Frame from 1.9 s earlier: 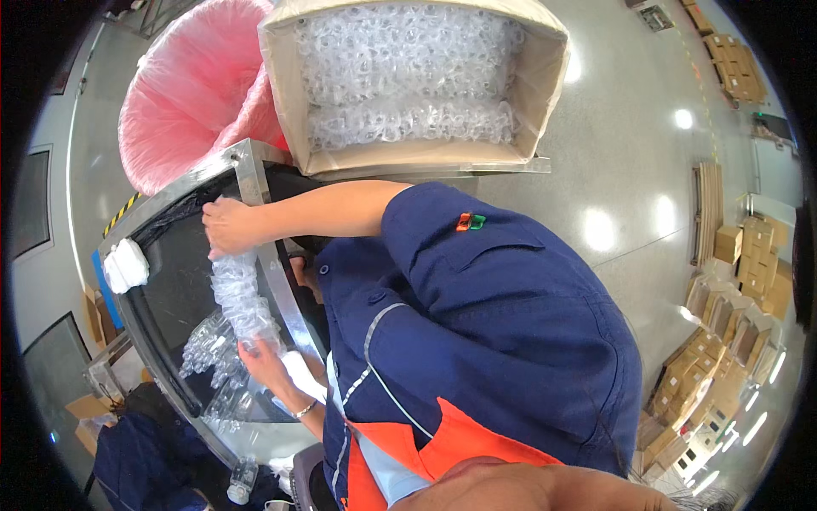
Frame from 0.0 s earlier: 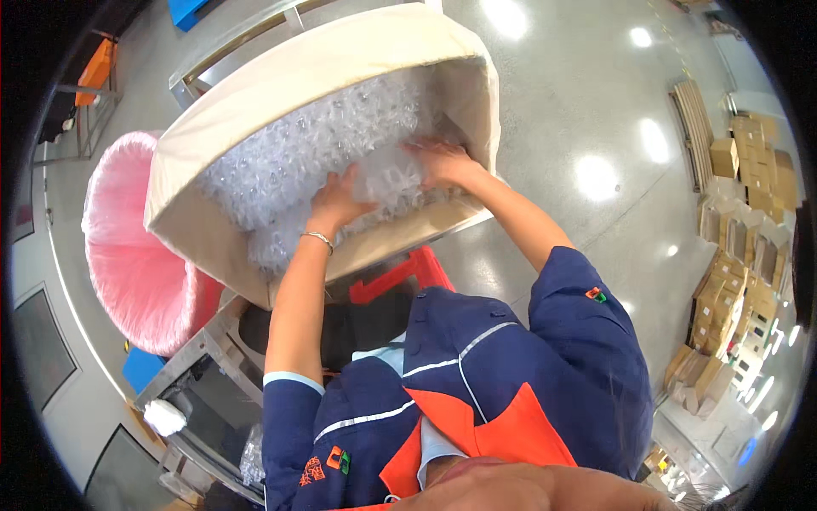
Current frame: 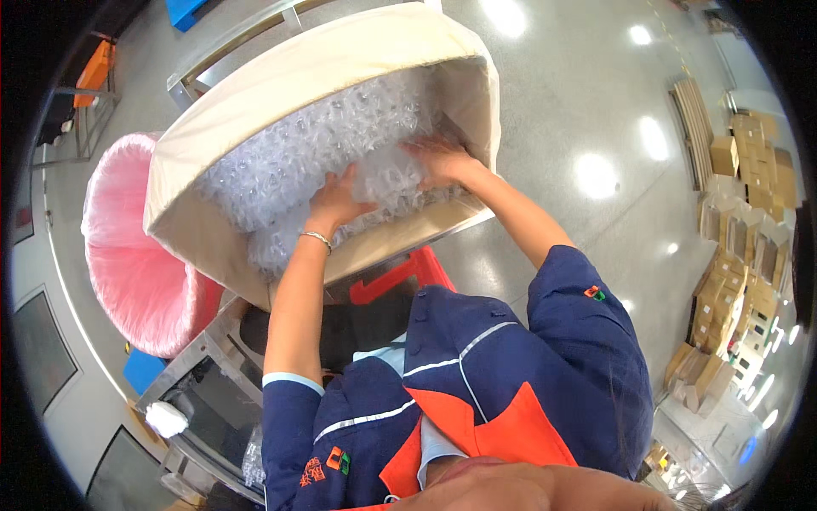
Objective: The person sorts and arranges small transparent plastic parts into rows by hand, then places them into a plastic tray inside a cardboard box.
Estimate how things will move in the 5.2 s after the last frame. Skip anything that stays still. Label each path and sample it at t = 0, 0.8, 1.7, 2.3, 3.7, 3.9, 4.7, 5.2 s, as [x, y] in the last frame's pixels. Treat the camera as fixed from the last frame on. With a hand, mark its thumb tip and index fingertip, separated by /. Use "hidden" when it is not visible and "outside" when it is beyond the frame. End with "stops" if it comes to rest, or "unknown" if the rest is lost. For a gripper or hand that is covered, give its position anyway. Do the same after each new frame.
row of bagged clear bottles: [387, 176] [378, 183] [357, 197] hidden hidden hidden hidden hidden
small clear plastic bottle: hidden hidden hidden hidden [341, 475] [332, 471] [254, 419] [253, 411]
small clear plastic bag: hidden hidden hidden hidden [343, 470] [333, 469] [252, 414] [252, 406]
small clear plastic bag: hidden hidden hidden hidden hidden hidden [342, 473] [305, 471]
left hand: [371, 211]/[350, 162] [343, 212]/[338, 179] [345, 211]/[335, 169] [326, 463]/[319, 470] [341, 465]/[343, 464] [338, 466]/[340, 465] [343, 475]/[343, 477] [324, 475]/[320, 474]
right hand: [426, 189]/[402, 146] [415, 184]/[411, 154] [366, 195]/[362, 170] [254, 339]/[242, 342] [337, 466]/[339, 460] [334, 462]/[320, 462] [271, 409]/[258, 417] [282, 450]/[268, 457]

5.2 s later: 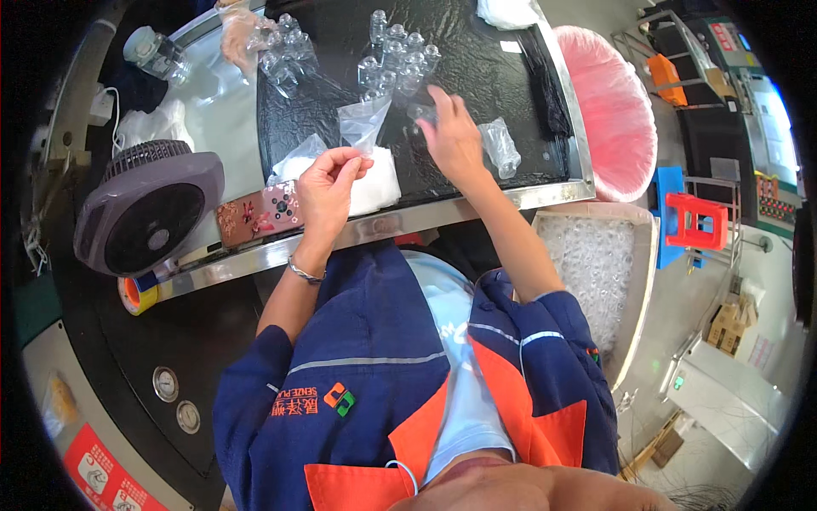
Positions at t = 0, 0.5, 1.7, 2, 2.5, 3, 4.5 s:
small clear plastic bottle: [419, 118] [408, 170] [484, 151] stops
small clear plastic bottle: hidden hidden [373, 186] [382, 185] [416, 154] hidden [486, 147]
small clear plastic bottle: hidden hidden hidden hidden hidden [416, 76] [443, 142]
small clear plastic bag: [364, 125] [397, 151] [481, 147] stops
left hand: [359, 159]/[359, 151] [395, 180]/[394, 179] [357, 183]/[359, 183] [360, 185]/[358, 185] [405, 210]/[402, 205] [316, 186]/[313, 183] [371, 188]/[364, 178]
right hand: [420, 122]/[432, 101] [417, 169]/[405, 163] [386, 173]/[375, 171] [395, 175]/[384, 171] [413, 162]/[404, 146] [414, 97]/[414, 73] [425, 163]/[436, 152]

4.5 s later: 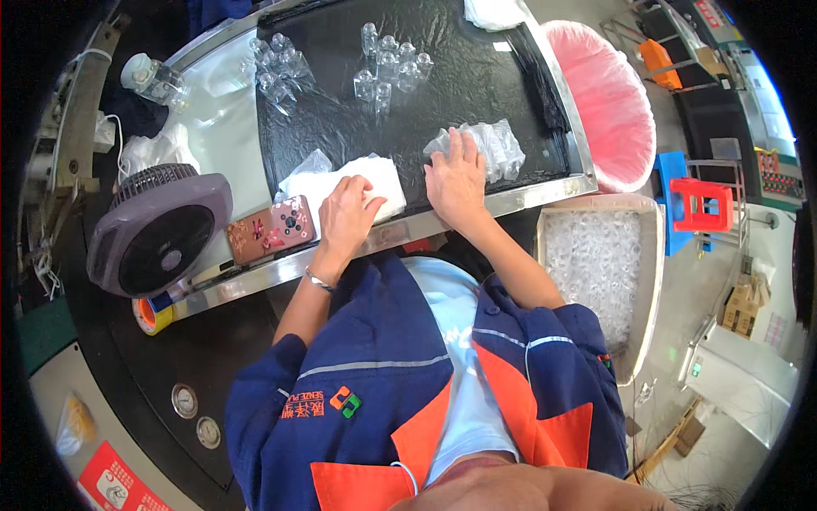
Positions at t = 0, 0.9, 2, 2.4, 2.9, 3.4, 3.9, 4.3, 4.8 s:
small clear plastic bottle: [442, 147] [484, 154] stops
small clear plastic bottle: hidden [385, 201] [448, 167] [467, 158] stops
small clear plastic bottle: hidden hidden hidden [434, 76] [392, 184] [382, 180] [439, 161] stops
small clear plastic bottle: hidden hidden hidden hidden hidden hidden [409, 79] [405, 134] [397, 185]
left hand: [375, 198]/[367, 189] [366, 192]/[367, 191] [364, 193]/[363, 192] [366, 200]/[360, 199] [380, 190]/[382, 188] [416, 219]/[419, 214] [370, 203]/[360, 198] [362, 191]/[363, 193] [371, 192]/[372, 193]
right hand: [426, 170]/[436, 158] [390, 184]/[380, 187] [430, 145]/[444, 122] [443, 87]/[447, 61] [421, 185]/[399, 172] [401, 182]/[388, 166] [414, 105]/[411, 81] [414, 136]/[420, 120] [404, 175]/[390, 173]

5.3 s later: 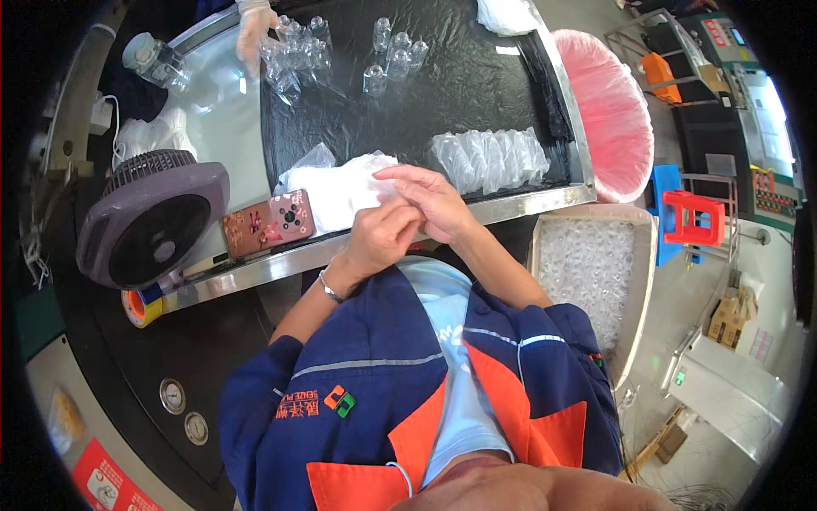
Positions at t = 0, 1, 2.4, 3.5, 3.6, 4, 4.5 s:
small clear plastic bottle: hidden [389, 129] [447, 163] hidden hidden hidden hidden
small clear plastic bottle: hidden hidden [367, 211] [431, 157] [444, 156] [459, 169] [459, 169]
small clear plastic bottle: hidden hidden hidden hidden [417, 57] [420, 58] [460, 102]
left hand: [415, 219]/[414, 217] [362, 188]/[361, 189] [345, 211]/[344, 210] [355, 201]/[348, 190] [353, 201]/[345, 195] [348, 201]/[344, 201] [335, 204]/[337, 203]
right hand: [396, 186]/[376, 177] [389, 131]/[396, 117] [376, 208]/[359, 200] [394, 177]/[413, 151] [409, 180]/[434, 152] [421, 65]/[422, 44] [462, 116]/[481, 87]

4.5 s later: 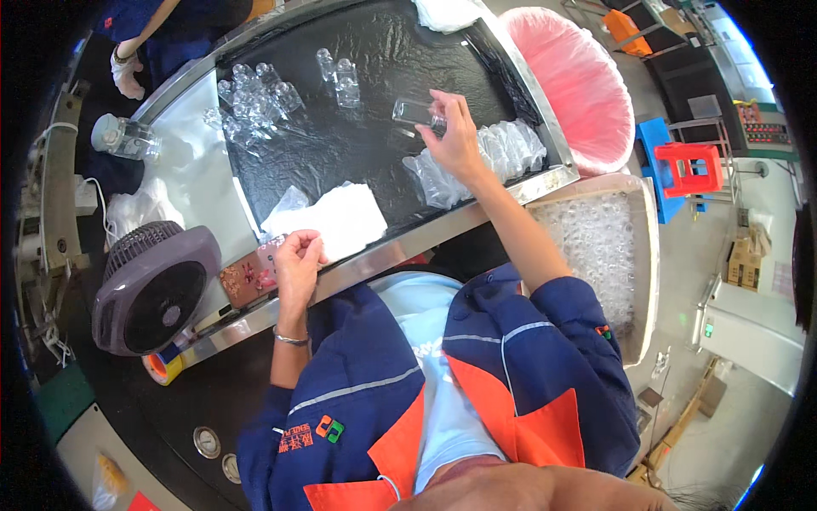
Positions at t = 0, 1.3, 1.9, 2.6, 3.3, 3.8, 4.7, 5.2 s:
small clear plastic bottle: [416, 114] [403, 177] [423, 186] [423, 186] hidden hidden hidden hidden
small clear plastic bottle: hidden [351, 90] [354, 91] [349, 231] [386, 187] [409, 193] [409, 193] hidden
small clear plastic bottle: hidden hidden hidden [349, 74] [349, 74] [348, 70] [334, 239] [366, 207]
left hand: [319, 240]/[321, 239] [361, 231]/[355, 225] [335, 233]/[334, 234] [327, 236]/[328, 237] [365, 230]/[363, 221] [348, 231]/[343, 229] [312, 241]/[313, 243] [369, 251]/[369, 244]
right hand: [422, 127]/[433, 94] [395, 202]/[391, 184] [360, 100]/[355, 89] [353, 226]/[340, 225] [379, 208]/[377, 198] [344, 83]/[348, 62] [347, 228]/[332, 228] [366, 218]/[356, 190]

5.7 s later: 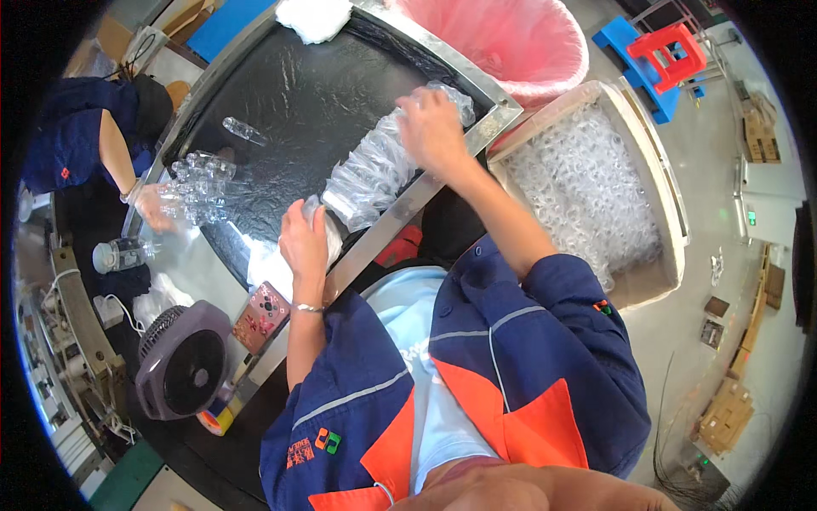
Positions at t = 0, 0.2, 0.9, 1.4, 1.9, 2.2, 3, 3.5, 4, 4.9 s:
row of bagged clear bottles: [387, 160] [390, 157] [406, 156] [412, 151] [406, 153] [403, 156] [407, 148] [406, 148] [404, 149] [564, 155]
left hand: [318, 207]/[297, 197] [335, 195]/[317, 185] [347, 202]/[331, 184] [344, 198]/[325, 183] [338, 209]/[308, 191] [359, 220]/[321, 181] [366, 213]/[331, 159] [353, 226]/[327, 167] [352, 228]/[325, 169] [501, 161]/[530, 119]
right hand: [401, 119]/[402, 103] [408, 125]/[402, 113] [374, 146]/[372, 128] [439, 108]/[448, 101] [410, 121]/[419, 91] [416, 144]/[393, 102] [405, 135]/[386, 111] [403, 167]/[372, 136] [395, 165]/[366, 135] [543, 178]/[565, 142]

